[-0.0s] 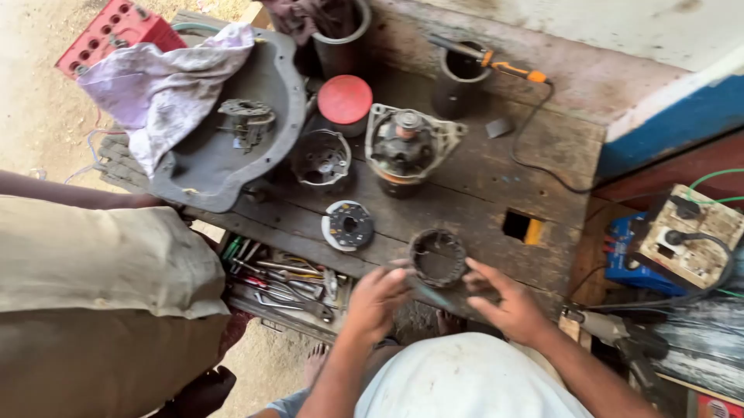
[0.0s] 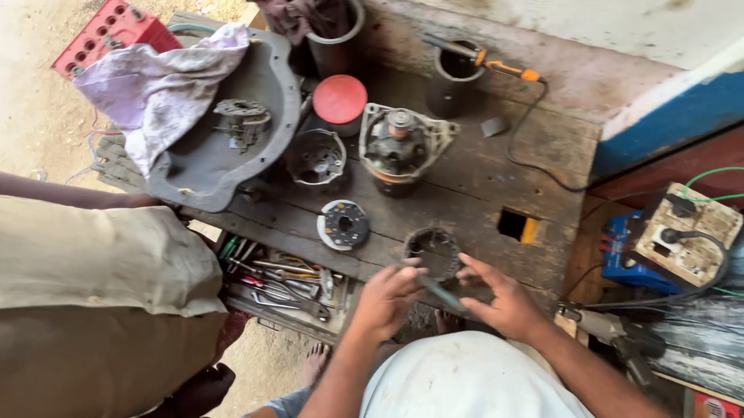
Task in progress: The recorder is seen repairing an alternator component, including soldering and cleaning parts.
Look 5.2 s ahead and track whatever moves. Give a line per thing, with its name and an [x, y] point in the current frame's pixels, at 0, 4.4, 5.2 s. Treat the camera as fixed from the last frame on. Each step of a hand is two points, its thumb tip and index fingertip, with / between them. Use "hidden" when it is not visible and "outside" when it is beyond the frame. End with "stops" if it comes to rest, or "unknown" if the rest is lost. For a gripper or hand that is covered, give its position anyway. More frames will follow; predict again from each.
flat metal scraping blade: [439, 291] hidden outside

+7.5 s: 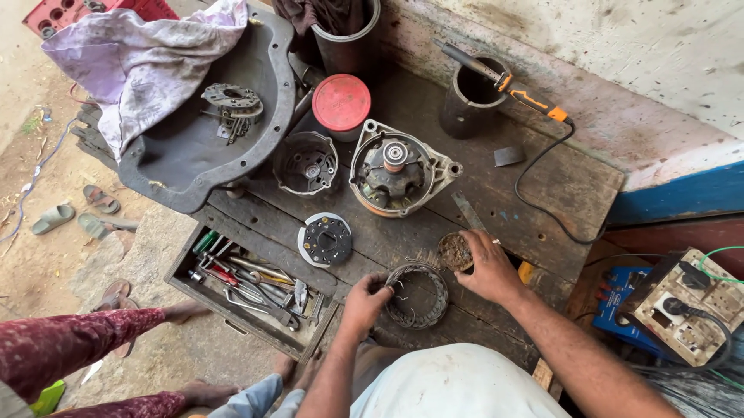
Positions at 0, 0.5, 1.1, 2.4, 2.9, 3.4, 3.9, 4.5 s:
dark stator coil ring: [415, 297] [417, 294] [417, 294] [410, 325] [408, 327] [412, 322] [408, 316] [411, 313]
small round yellow flux tin: [457, 251] [450, 261] [455, 274] [431, 304] [425, 301] [425, 298] [426, 304] [417, 304]
left hand: [391, 290]/[387, 278] [418, 259]/[419, 251] [421, 266]/[448, 268] [404, 307]/[402, 298] [406, 311]/[406, 302] stops
right hand: [455, 277]/[465, 231] [448, 289]/[459, 238] [449, 306]/[465, 243] [437, 317]/[428, 279] [431, 321]/[422, 273] [428, 316]/[420, 270] [428, 323]/[420, 278] [422, 326]/[404, 278]

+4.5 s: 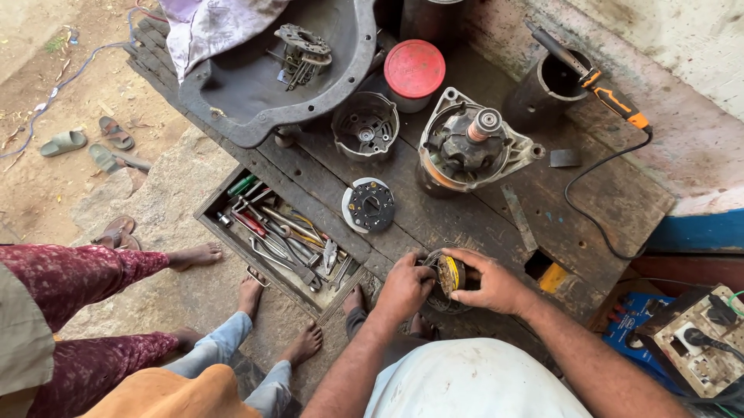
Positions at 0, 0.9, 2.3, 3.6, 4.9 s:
small round yellow flux tin: [451, 275] [462, 280] [473, 265] [542, 203] [542, 203]
orange and grey soldering iron: [591, 79] [591, 79] [591, 79] [591, 79] [526, 280]
left hand: [432, 283]/[435, 275] [443, 310]/[443, 294] [442, 305]/[443, 296] [362, 289]/[374, 293] [348, 382]/[341, 386]
right hand: [454, 296]/[443, 247] [468, 304]/[450, 252] [482, 296]/[466, 245] [622, 85]/[588, 88] [564, 265]/[550, 255]

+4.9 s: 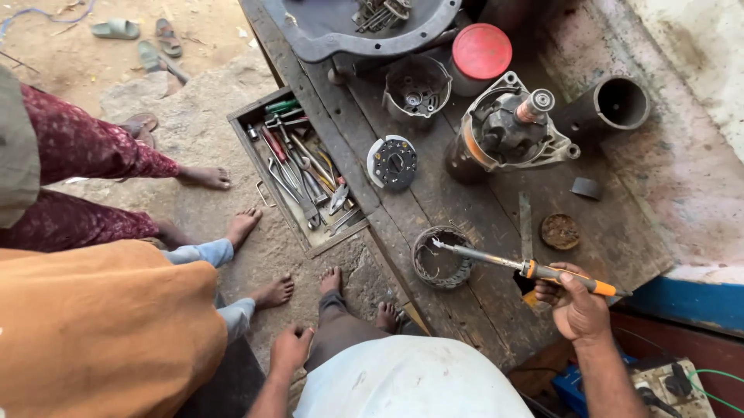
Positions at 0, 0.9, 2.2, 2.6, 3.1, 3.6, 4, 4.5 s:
left hand: [313, 329]/[304, 332] [322, 350]/[314, 354] [323, 350]/[315, 354] [322, 351]/[314, 354] [322, 350]/[314, 353] [321, 353]/[313, 356] stops
right hand: [565, 277]/[553, 266] [556, 258]/[544, 250] [558, 256]/[549, 247] [556, 256]/[547, 246] [558, 260]/[549, 250] [561, 264]/[552, 253] [562, 267]/[553, 257] [562, 277]/[551, 264]

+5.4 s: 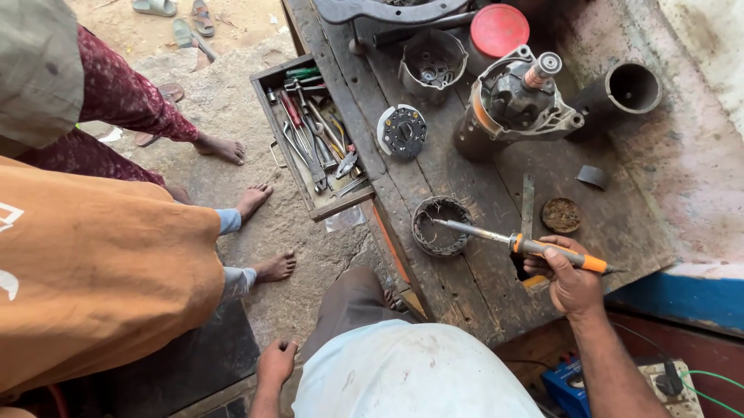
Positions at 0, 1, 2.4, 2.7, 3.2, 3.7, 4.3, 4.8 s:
orange and grey soldering iron: [517, 244] [507, 256] [486, 262] [485, 257] [470, 254] [458, 256] [473, 267] [485, 270]
left hand: [296, 341]/[288, 346] [294, 306]/[286, 307] [290, 327]/[282, 329] [290, 326]/[283, 329] [285, 332]/[276, 336] [266, 341]/[257, 345] [258, 338]/[251, 343] [258, 337]/[251, 340]
right hand: [550, 250]/[543, 239] [534, 271]/[533, 259] [499, 279]/[506, 262] [499, 277]/[507, 259] [483, 275]/[491, 256] [469, 273]/[481, 257] [494, 287]/[501, 271] [510, 285]/[513, 273]

